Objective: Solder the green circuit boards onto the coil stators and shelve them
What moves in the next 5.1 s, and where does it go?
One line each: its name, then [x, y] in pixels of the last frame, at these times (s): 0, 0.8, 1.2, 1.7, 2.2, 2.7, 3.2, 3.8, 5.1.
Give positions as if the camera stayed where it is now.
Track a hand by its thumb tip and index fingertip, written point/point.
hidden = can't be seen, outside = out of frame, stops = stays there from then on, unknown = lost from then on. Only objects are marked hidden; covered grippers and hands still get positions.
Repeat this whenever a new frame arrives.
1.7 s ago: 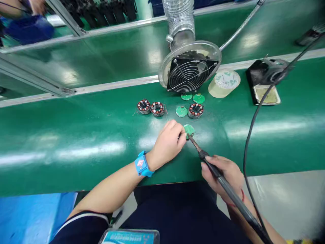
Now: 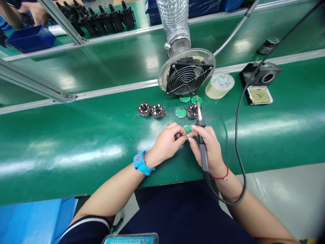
soldering iron: [202, 141] [233, 169] [228, 176] [225, 178] [226, 180] [227, 161] [210, 141] [203, 136] [197, 137]
left hand: [186, 137]/[185, 139] [183, 136]/[182, 139] [183, 135]/[182, 139] [183, 135]/[182, 139] [182, 135]/[182, 139] [183, 135]/[183, 136] [182, 132]/[186, 133] [189, 142]/[186, 124] [189, 141]/[187, 127]
right hand: [191, 140]/[191, 126] [216, 159]/[218, 149] [209, 164]/[208, 154] [208, 165]/[205, 157] [208, 166]/[206, 158] [210, 152]/[214, 136] [190, 138]/[192, 122] [194, 137]/[187, 124] [190, 143]/[184, 125]

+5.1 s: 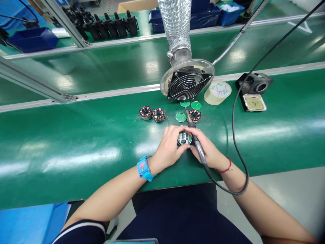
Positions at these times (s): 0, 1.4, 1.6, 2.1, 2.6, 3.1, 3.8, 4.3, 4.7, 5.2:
soldering iron: [197, 141] [203, 143] [203, 143] [208, 147] [205, 146] [202, 152] [229, 138] [225, 116] [228, 117] [217, 114]
round green circuit board: [185, 138] [192, 138] [192, 137] [195, 134] [191, 136] [185, 139] [183, 145] [109, 76] [110, 74] [101, 52]
copper coil stator: [184, 142] [189, 141] [190, 140] [192, 137] [189, 139] [183, 140] [182, 148] [110, 81] [111, 78] [105, 59]
left hand: [189, 145]/[187, 131] [188, 149]/[188, 137] [187, 149]/[188, 137] [191, 145]/[187, 141] [187, 138]/[185, 137] [184, 152]/[190, 143] [193, 159]/[192, 140] [122, 83]/[113, 79] [118, 85]/[110, 80] [183, 116]/[192, 105]
right hand: [190, 147]/[185, 129] [192, 144]/[192, 133] [192, 144]/[193, 133] [193, 145]/[198, 130] [192, 147]/[195, 134] [188, 156]/[190, 142] [212, 137]/[217, 123] [215, 109]/[216, 100] [219, 108]/[219, 100] [209, 115]/[209, 104]

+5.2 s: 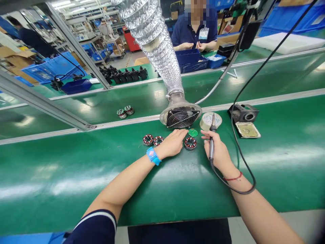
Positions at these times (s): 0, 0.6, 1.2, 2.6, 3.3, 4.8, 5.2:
soldering iron: [212, 141] [212, 143] [213, 145] [210, 157] [213, 179] [194, 171] [196, 173]
round green circuit board: [193, 133] [193, 133] [193, 133] [195, 149] [199, 170] [185, 166] [184, 168]
copper coil stator: [190, 143] [190, 143] [190, 143] [187, 150] [191, 178] [181, 170] [181, 173]
round green circuit board: [183, 131] [183, 131] hidden hidden [171, 147] stops
round green circuit board: [179, 144] [179, 144] [178, 154] [174, 156] stops
left hand: [181, 142]/[189, 133] [178, 142]/[183, 133] [184, 139]/[186, 139] [187, 151]/[186, 147] [184, 181]/[187, 168] [174, 176]/[173, 179] [181, 170]/[181, 171]
right hand: [205, 142]/[203, 132] [205, 143]/[203, 134] [205, 143]/[204, 134] [195, 158]/[201, 143] [198, 178]/[201, 162] [184, 175]/[180, 159] [183, 177]/[181, 157]

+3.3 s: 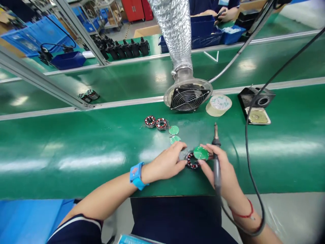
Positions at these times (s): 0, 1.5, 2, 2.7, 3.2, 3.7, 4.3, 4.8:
soldering iron: [216, 161] [197, 154] [200, 155] [202, 162] [225, 172] [217, 181] [216, 179] [207, 169]
round green circuit board: [201, 153] [186, 149] [187, 150] [183, 150] [184, 150] stops
copper coil stator: [192, 160] [182, 152] stops
left hand: [187, 162]/[190, 150] [176, 157]/[175, 160] [185, 151]/[185, 153] [178, 146]/[178, 149] stops
right hand: [201, 160]/[206, 145] [186, 157]/[183, 141] [185, 158]/[186, 139] [192, 155]/[188, 143] [207, 167]/[206, 159] [203, 173]/[200, 163] [204, 174]/[199, 162] [193, 160]/[194, 143]

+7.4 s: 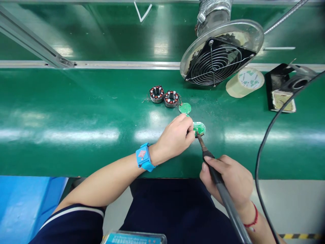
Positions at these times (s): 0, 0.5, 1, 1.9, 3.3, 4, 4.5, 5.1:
soldering iron: [219, 183] [241, 166] [210, 137] [219, 142] [241, 181] [247, 168] [226, 142] [223, 138]
round green circuit board: [199, 128] [198, 129] [197, 127] [199, 124] [198, 126] [198, 127] [199, 127] [207, 131]
copper coil stator: [197, 134] [196, 135] [191, 130] [197, 131] [196, 132] [194, 131] stops
left hand: [190, 130]/[190, 135] [190, 131]/[190, 134] [183, 135]/[181, 135] [196, 133]/[197, 134] [192, 132]/[192, 136] [193, 130]/[193, 129] [194, 125]/[194, 128] [196, 142]/[198, 123]
right hand: [203, 165]/[203, 160] [219, 150]/[231, 132] [194, 136]/[202, 116] [202, 138]/[210, 121] [217, 165]/[218, 153] [224, 153]/[232, 138] [201, 133]/[206, 113] [209, 139]/[205, 120]

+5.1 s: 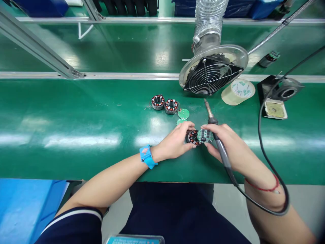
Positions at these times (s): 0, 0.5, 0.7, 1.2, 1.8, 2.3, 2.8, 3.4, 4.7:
soldering iron: [219, 142] [218, 144] [214, 145] [212, 148] [219, 145] [217, 146] [217, 146] [218, 147] [209, 154]
round green circuit board: [204, 136] [200, 138] [198, 138] [198, 139] [197, 140] [196, 140] [196, 141] [193, 141] [196, 144]
copper coil stator: [192, 138] [194, 139] [193, 139] [196, 143] [194, 143] stops
left hand: [195, 146]/[196, 129] [195, 147]/[198, 134] [194, 146]/[197, 132] [202, 147]/[204, 132] [202, 149]/[201, 136] [201, 149]/[200, 137] [200, 149]/[201, 137] [198, 150]/[197, 137] [194, 151]/[197, 137]
right hand: [207, 143]/[203, 126] [201, 146]/[204, 129] [200, 147]/[202, 129] [201, 150]/[202, 129] [204, 143]/[207, 127] [204, 143]/[204, 130] [204, 144]/[204, 131] [203, 145]/[208, 131] [195, 155]/[201, 140]

